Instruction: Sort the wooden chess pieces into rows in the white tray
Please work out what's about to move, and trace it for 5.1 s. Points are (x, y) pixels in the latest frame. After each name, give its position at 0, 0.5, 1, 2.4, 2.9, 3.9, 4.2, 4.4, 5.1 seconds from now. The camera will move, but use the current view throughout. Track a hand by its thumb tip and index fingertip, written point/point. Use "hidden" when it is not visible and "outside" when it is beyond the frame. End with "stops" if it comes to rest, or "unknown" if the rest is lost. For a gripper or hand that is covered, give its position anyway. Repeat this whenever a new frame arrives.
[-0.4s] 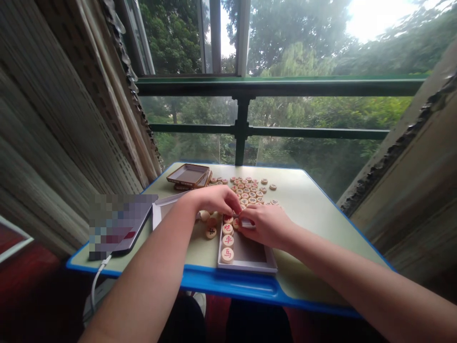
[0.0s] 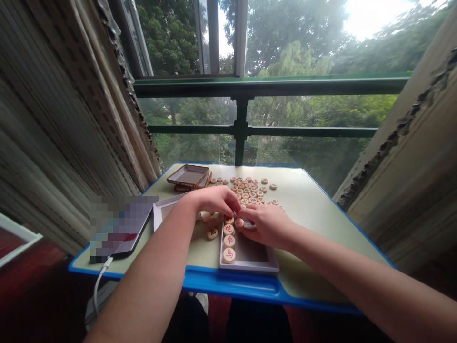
left hand: (232, 217)/(240, 215) (231, 216)/(240, 216) (231, 217)/(241, 215) (231, 197)/(234, 196) (227, 197)/(232, 197) (248, 188)/(244, 188) (250, 190)/(248, 190) (250, 190)/(249, 191) (233, 194)/(234, 193)
right hand: (240, 226)/(236, 218) (242, 224)/(234, 222) (241, 226)/(239, 226) (251, 199)/(249, 200) (257, 198)/(253, 198) (251, 202)/(248, 198) (250, 200)/(245, 191) (248, 201)/(246, 194) (254, 197)/(257, 195)

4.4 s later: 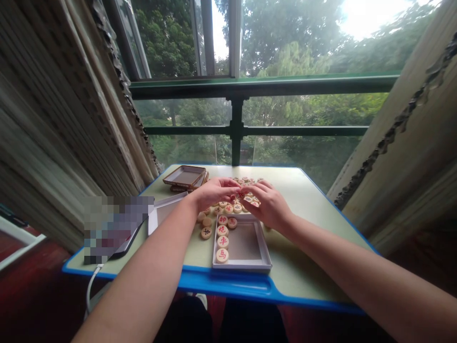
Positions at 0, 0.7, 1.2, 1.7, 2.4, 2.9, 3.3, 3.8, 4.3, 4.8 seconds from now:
round wooden chess piece, red character: hidden hidden hidden (227, 193) (241, 190) (234, 215) (232, 219) stops
left hand: (243, 190)/(243, 190) (228, 194)/(230, 193) (214, 191)/(225, 185) (231, 192)/(231, 192) (243, 190)/(243, 184) (228, 177)/(227, 178) (229, 178)/(228, 179) (227, 178)/(227, 179) (219, 192)/(223, 191) (217, 199)/(218, 198)
right hand: (241, 201)/(239, 193) (249, 196)/(251, 194) (251, 195)/(254, 194) (251, 194)/(254, 195) (243, 197)/(241, 190) (237, 218)/(237, 214) (235, 224)/(235, 218) (235, 224)/(234, 219) (239, 218)/(237, 211) (261, 189)/(259, 188)

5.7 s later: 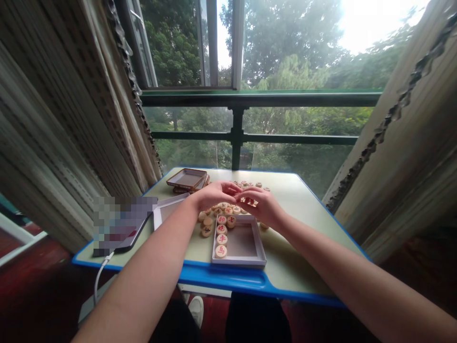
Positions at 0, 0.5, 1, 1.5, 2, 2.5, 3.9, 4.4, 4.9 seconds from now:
round wooden chess piece, red character: (236, 197) (236, 200) (237, 234) (234, 231) (231, 232) stops
round wooden chess piece, red character: hidden hidden hidden hidden hidden hidden (251, 202) (233, 224) (230, 228)
left hand: (238, 204)/(243, 193) (237, 198)/(240, 188) (229, 180)/(226, 179) (228, 178)/(226, 177) (221, 172)/(220, 171) (221, 172)/(221, 171) (226, 194)/(229, 196) stops
right hand: (238, 202)/(236, 200) (238, 205)/(238, 200) (241, 239)/(242, 231) (240, 234)/(241, 231) (237, 233)/(238, 230) (237, 232)/(238, 234) (251, 201)/(250, 200) (235, 229)/(231, 225) (230, 233)/(228, 227)

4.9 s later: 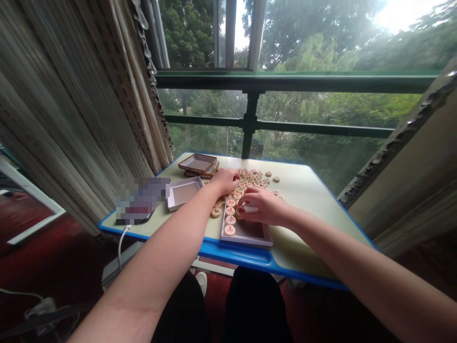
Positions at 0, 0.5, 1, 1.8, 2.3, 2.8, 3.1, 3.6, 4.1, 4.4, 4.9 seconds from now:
round wooden chess piece, red character: hidden hidden hidden hidden hidden (243, 186) (247, 176) (252, 179) (258, 220) (255, 221) (249, 221)
left hand: (238, 180)/(240, 182) (239, 180)/(240, 182) (238, 180)/(240, 181) (239, 183)/(240, 185) (244, 185)/(243, 184) (246, 186)/(244, 184) (250, 178)/(248, 172) (254, 181)/(252, 177) (246, 173)/(242, 176) (243, 181)/(240, 183) (241, 181)/(237, 184)
right hand: (240, 215)/(238, 209) (239, 215)/(240, 212) (253, 207)/(251, 203) (263, 200)/(261, 201) (273, 187)/(266, 188) (268, 188)/(267, 190) (257, 185)/(256, 179) (253, 183)/(254, 179) (262, 222)/(259, 219) (260, 222)/(259, 219) (255, 221)/(256, 222)

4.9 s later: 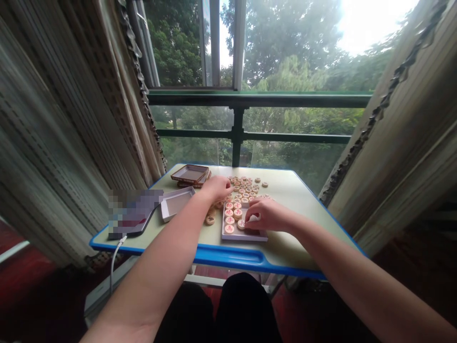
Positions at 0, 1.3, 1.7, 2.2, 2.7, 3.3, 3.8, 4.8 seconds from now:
round wooden chess piece, red character: hidden hidden hidden hidden hidden (237, 190) (241, 181) (249, 223)
left hand: (231, 188)/(228, 191) (215, 196)/(227, 195) (218, 198)/(231, 196) (230, 196)/(230, 195) (225, 188)/(224, 182) (227, 186)/(219, 184) (229, 186)/(220, 185) (233, 189)/(225, 186)
right hand: (246, 224)/(247, 225) (243, 215)/(243, 216) (246, 197)/(243, 187) (245, 191)/(244, 192) (241, 193)/(239, 191) (236, 192)/(238, 191) (239, 183)/(239, 181) (250, 226)/(250, 224)

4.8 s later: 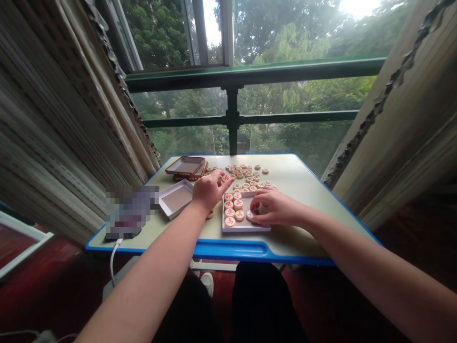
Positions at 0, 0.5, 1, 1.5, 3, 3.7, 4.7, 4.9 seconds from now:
round wooden chess piece, red character: (251, 214) (241, 211) stops
round wooden chess piece, red character: hidden hidden hidden (243, 185) (250, 222) (244, 222) (241, 224) (240, 223)
left hand: (232, 179)/(223, 177) (232, 179)/(225, 175) (233, 180)/(225, 176) (241, 188)/(242, 179) (234, 176)/(230, 182) (225, 169)/(227, 184) stops
right hand: (253, 217)/(252, 215) (244, 216)/(242, 211) (242, 216)/(239, 213) (251, 191)/(248, 185) (256, 217)/(251, 219) (249, 223)/(249, 225) (245, 225)/(242, 223) (245, 225)/(243, 223)

